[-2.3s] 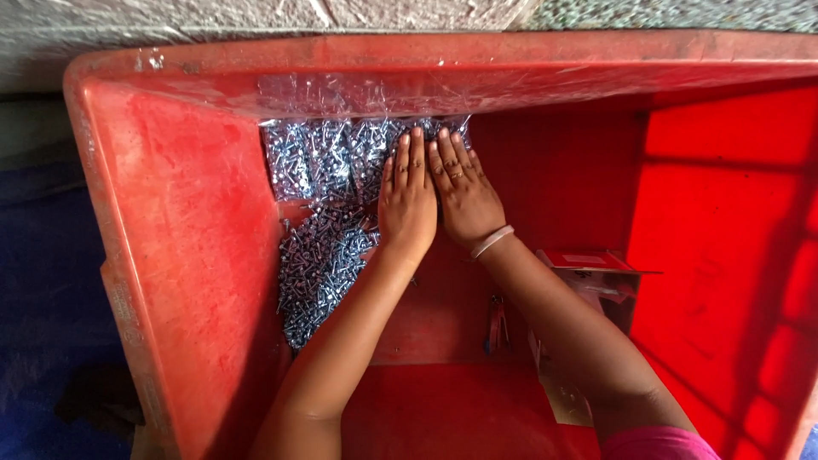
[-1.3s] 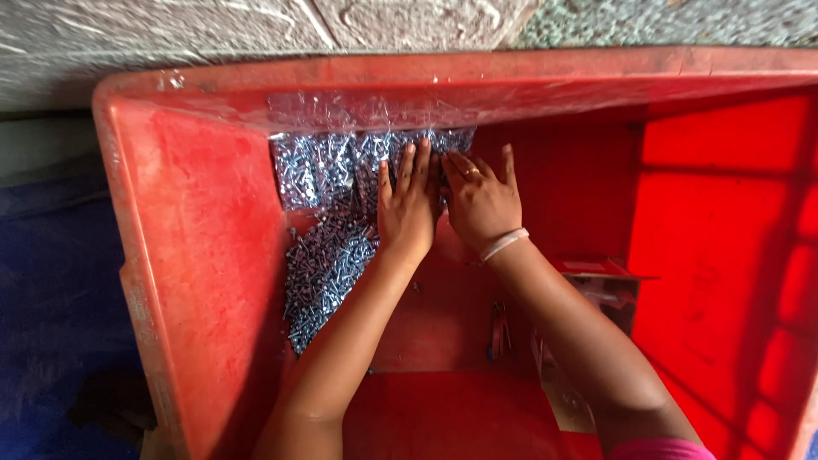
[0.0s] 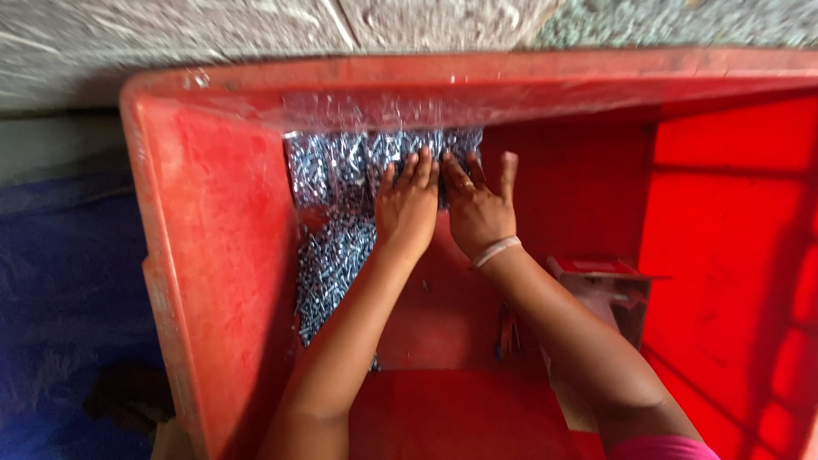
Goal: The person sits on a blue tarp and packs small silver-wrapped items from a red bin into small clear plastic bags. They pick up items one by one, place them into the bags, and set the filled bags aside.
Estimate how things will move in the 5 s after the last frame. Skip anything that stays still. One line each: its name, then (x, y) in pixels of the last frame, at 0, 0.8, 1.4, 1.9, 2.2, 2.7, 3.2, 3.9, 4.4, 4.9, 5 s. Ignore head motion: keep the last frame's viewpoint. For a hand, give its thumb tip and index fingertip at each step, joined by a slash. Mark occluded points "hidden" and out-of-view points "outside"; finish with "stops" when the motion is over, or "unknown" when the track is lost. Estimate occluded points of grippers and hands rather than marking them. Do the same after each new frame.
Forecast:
small clear plastic bag: hidden hidden hidden hidden hidden hidden hidden (643, 410) (675, 420) (669, 444) (669, 446)
left hand: (432, 196)/(438, 163) (466, 228)/(472, 197) (543, 317)/(540, 274) (607, 388)/(599, 338) (620, 440)/(619, 391) (597, 408)/(589, 401) (605, 405)/(583, 378) (625, 401)/(630, 403) (633, 405)/(633, 423) (663, 442)/(656, 424) (682, 447)/(678, 401)
right hand: (460, 204)/(442, 169) (477, 248)/(481, 196) (540, 333)/(545, 272) (617, 385)/(614, 331) (595, 407)/(595, 352) (631, 422)/(603, 365) (625, 393)/(609, 351) (661, 378)/(685, 338) outside/(695, 409) (679, 428)/(686, 428) (678, 417)/(682, 415)

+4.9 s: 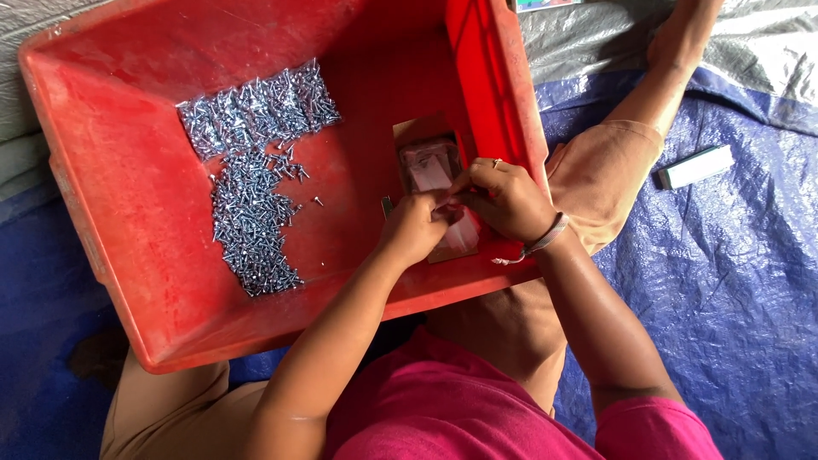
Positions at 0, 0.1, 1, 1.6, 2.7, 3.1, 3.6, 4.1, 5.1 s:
small clear plastic bag: (455, 217) (457, 220) (453, 223) (347, 224) (238, 188) (241, 184) (250, 181) (257, 186) (257, 191)
left hand: (451, 218)/(455, 214) (461, 215)/(456, 186) (438, 202)/(445, 198) (338, 201)/(354, 189) (234, 188)/(237, 188) (244, 194)/(254, 186) (247, 192)/(255, 201) (250, 197)/(246, 188) (244, 192)/(253, 186)
right hand: (452, 199)/(451, 194) (455, 195)/(454, 190) (460, 179)/(460, 183) (358, 188)/(351, 196) (257, 209)/(255, 203) (284, 223)/(265, 198) (282, 220)/(277, 197) (282, 200)/(281, 205) (269, 212)/(270, 213)

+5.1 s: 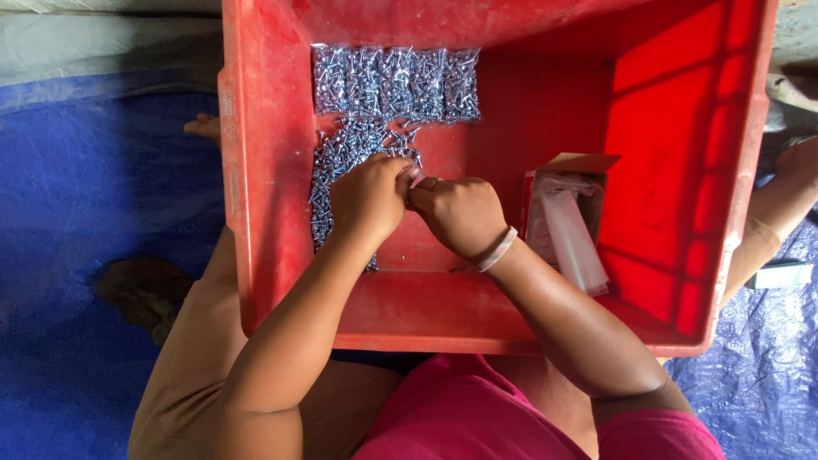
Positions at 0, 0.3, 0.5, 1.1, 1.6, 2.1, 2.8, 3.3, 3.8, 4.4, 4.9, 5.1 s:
small clear plastic bag: (415, 178) (409, 173) (412, 170) (413, 162) (395, 160) (383, 155) (389, 163) (392, 159) (389, 154) (376, 144) stops
small silver screw: hidden hidden hidden hidden hidden (422, 192) (397, 167) (388, 168) hidden hidden hidden hidden
left hand: (409, 176)/(410, 170) (398, 173)/(403, 165) (407, 166)/(404, 163) (402, 179)/(409, 173) (374, 166)/(389, 154) (369, 157)/(382, 139) (371, 165)/(394, 154) (381, 168)/(399, 147) (371, 168)/(384, 160) (358, 161)/(367, 150) stops
right hand: (419, 203)/(418, 204) (414, 206)/(415, 203) (417, 203)/(417, 201) (431, 183)/(424, 181) (394, 192)/(389, 186) (421, 201)/(425, 189) (393, 168)/(398, 162) (393, 161)/(392, 164) (401, 161)/(395, 165) (394, 150)/(393, 146) (409, 199)/(408, 195) (400, 196)/(397, 195)

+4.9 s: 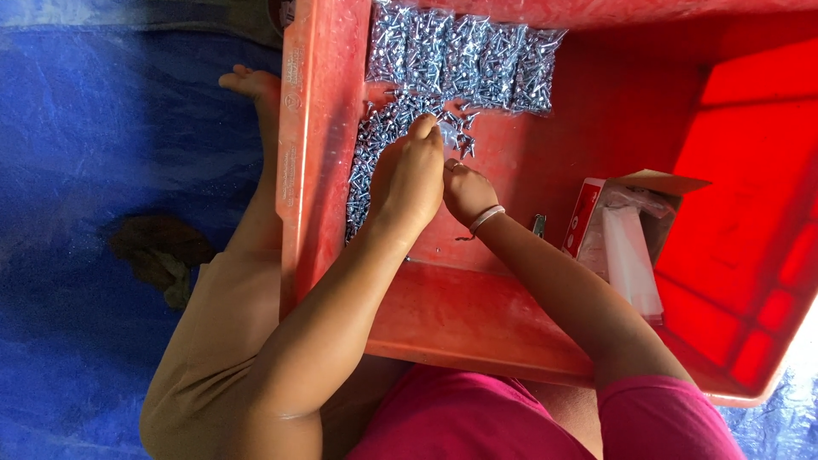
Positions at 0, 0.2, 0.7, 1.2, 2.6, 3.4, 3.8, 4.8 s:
small clear plastic bag: (446, 137) (446, 135) (444, 153) (442, 155) (444, 148) stops
small silver screw: hidden (447, 185) (453, 155) hidden hidden hidden hidden hidden
small silver screw: hidden hidden hidden hidden (469, 166) (455, 160) (451, 158) hidden
left hand: (425, 153)/(433, 136) (423, 156)/(432, 137) (430, 152)/(434, 142) (433, 154)/(447, 162) (423, 152)/(435, 145) (433, 155)/(446, 161) (429, 153)/(445, 153) (426, 152)/(440, 138)
right hand: (451, 189)/(450, 185) (444, 186)/(441, 184) (460, 159)/(458, 145) (449, 155)/(447, 145) (472, 178)/(459, 162) (460, 171)/(447, 154) (461, 169)/(451, 153) (466, 158)/(468, 153)

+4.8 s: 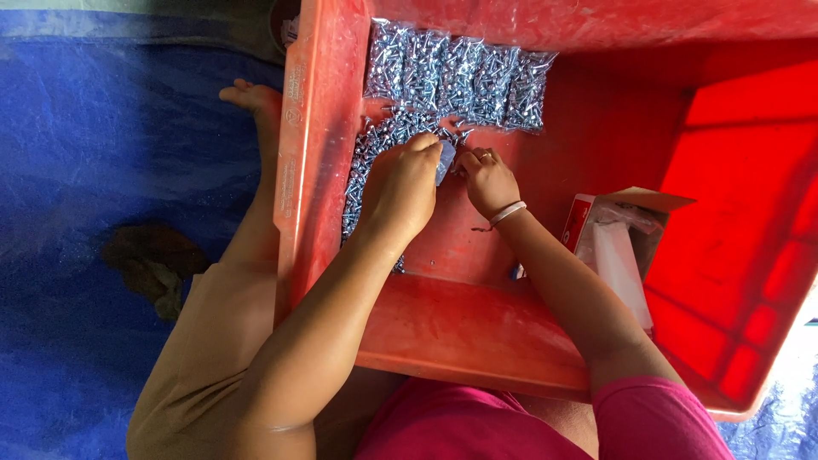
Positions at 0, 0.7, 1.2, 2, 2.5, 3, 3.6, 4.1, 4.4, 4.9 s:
small clear plastic bag: (444, 160) (445, 157) (462, 153) (446, 149) (444, 151) (445, 157) (452, 157) stops
small silver screw: hidden hidden hidden hidden hidden hidden (471, 191) (463, 170) (457, 167) (450, 171)
left hand: (423, 166)/(437, 153) (420, 168)/(436, 157) (440, 175)/(455, 154) (421, 160)/(439, 139) (422, 162)/(436, 144) (419, 164)/(436, 150) (441, 160)/(451, 148) (437, 169)/(454, 151) (440, 172)/(455, 155) (435, 177)/(449, 147)
right hand: (461, 172)/(463, 168) (478, 178)/(474, 153) (460, 194)/(475, 170) (483, 146)/(484, 137) (457, 169)/(458, 165) (448, 170)/(452, 161) (466, 200)/(468, 186) (462, 173)/(466, 160) (452, 170)/(459, 158) (449, 177)/(453, 162)

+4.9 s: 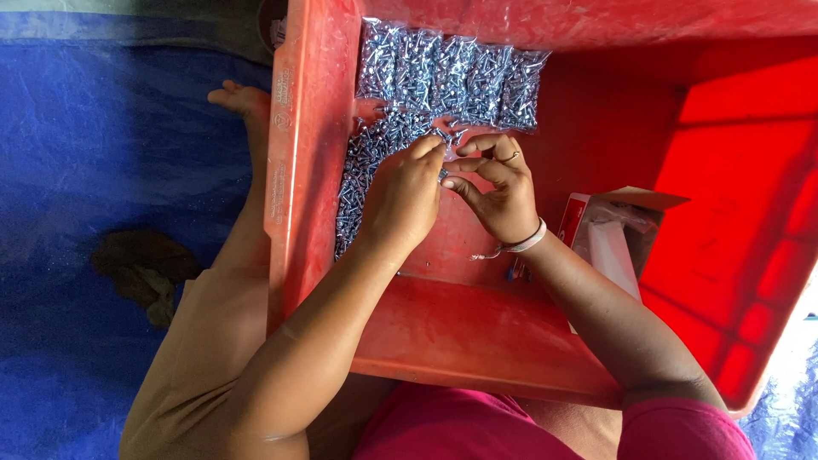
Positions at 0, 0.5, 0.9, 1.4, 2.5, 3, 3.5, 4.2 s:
small clear plastic bag: (447, 156) (435, 162) (440, 164) (439, 164) (441, 168) stops
left hand: (429, 180)/(442, 149) (416, 168)/(429, 149) (425, 168)/(430, 155) (426, 170)/(434, 159) (424, 173)/(440, 153) (425, 176)/(435, 161) (427, 175)/(438, 164) (432, 179)/(439, 171)
right hand: (443, 180)/(447, 164) (467, 156)/(461, 156) (461, 138)/(455, 138) (459, 154)/(466, 146) (464, 148)/(469, 138) (457, 150)/(455, 143) (459, 174)/(463, 163) (443, 174)/(450, 163)

